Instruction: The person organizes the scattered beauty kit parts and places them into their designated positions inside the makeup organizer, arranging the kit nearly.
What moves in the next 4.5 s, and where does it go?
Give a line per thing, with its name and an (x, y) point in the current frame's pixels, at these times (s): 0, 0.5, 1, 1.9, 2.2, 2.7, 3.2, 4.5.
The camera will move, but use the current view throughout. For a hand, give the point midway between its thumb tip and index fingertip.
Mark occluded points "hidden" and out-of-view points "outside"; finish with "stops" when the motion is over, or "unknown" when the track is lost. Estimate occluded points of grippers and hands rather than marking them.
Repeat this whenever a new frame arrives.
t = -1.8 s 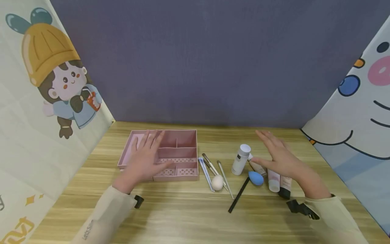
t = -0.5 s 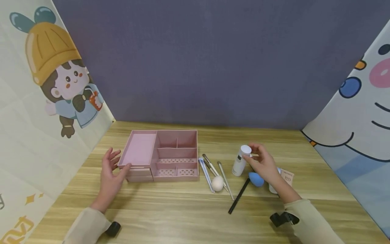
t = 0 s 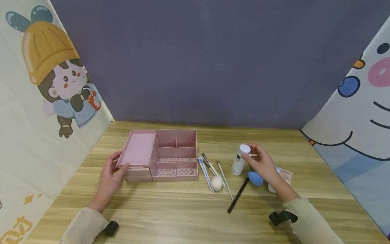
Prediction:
white cylindrical bottle: (240, 160) (240, 159) (238, 153) (224, 137) (219, 134) (202, 132) (188, 129) (164, 135)
right hand: (247, 151) (246, 151) (244, 144) (228, 127) (223, 123) (206, 119) (191, 116) (164, 127)

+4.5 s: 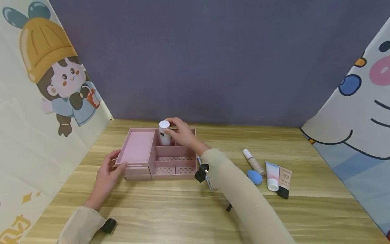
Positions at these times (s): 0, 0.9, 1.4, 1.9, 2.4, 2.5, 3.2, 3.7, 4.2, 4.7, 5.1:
right hand: (165, 126) (161, 132) (160, 129) (162, 127) (171, 126) (175, 125) (209, 125) (230, 131) (245, 137) (247, 147) (246, 152)

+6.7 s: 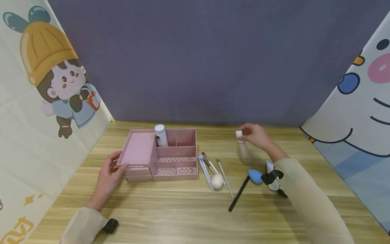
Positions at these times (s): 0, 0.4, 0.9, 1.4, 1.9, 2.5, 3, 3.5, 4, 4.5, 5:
beige foundation bottle with white cap: (243, 146) (234, 137) (224, 129) (214, 125) (199, 124) (184, 128) (177, 130) (174, 133) (172, 136) stops
right hand: (241, 135) (233, 127) (227, 118) (217, 114) (202, 113) (185, 118) (177, 121) (175, 124) (172, 130) (171, 134) (170, 135)

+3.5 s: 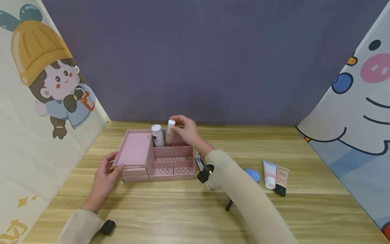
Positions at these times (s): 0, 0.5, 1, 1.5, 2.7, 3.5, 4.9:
right hand: (171, 124) (168, 130) (167, 134) (167, 135) (177, 127) (210, 131) (266, 155)

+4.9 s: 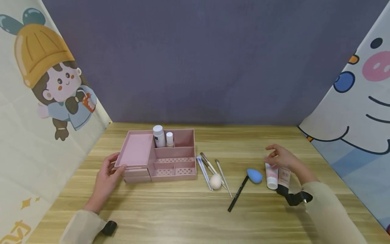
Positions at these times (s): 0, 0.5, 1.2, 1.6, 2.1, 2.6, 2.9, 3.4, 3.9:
white, blue and pink tube: (272, 176) (272, 175) (269, 174) (268, 172) (265, 164) (258, 149) (251, 144) (235, 140) (223, 138)
right hand: (268, 155) (276, 164) (271, 165) (270, 162) (267, 153) (263, 140) (257, 135) (241, 133) (229, 131)

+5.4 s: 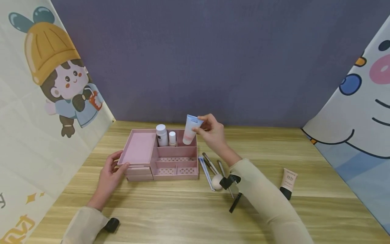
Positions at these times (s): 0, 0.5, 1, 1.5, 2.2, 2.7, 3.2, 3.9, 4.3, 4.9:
white, blue and pink tube: (191, 129) (186, 132) (182, 135) (181, 138) (181, 140) stops
right hand: (197, 125) (190, 127) (186, 131) (185, 133) (184, 135) (194, 127) (216, 130) (246, 142) (260, 151) (281, 165)

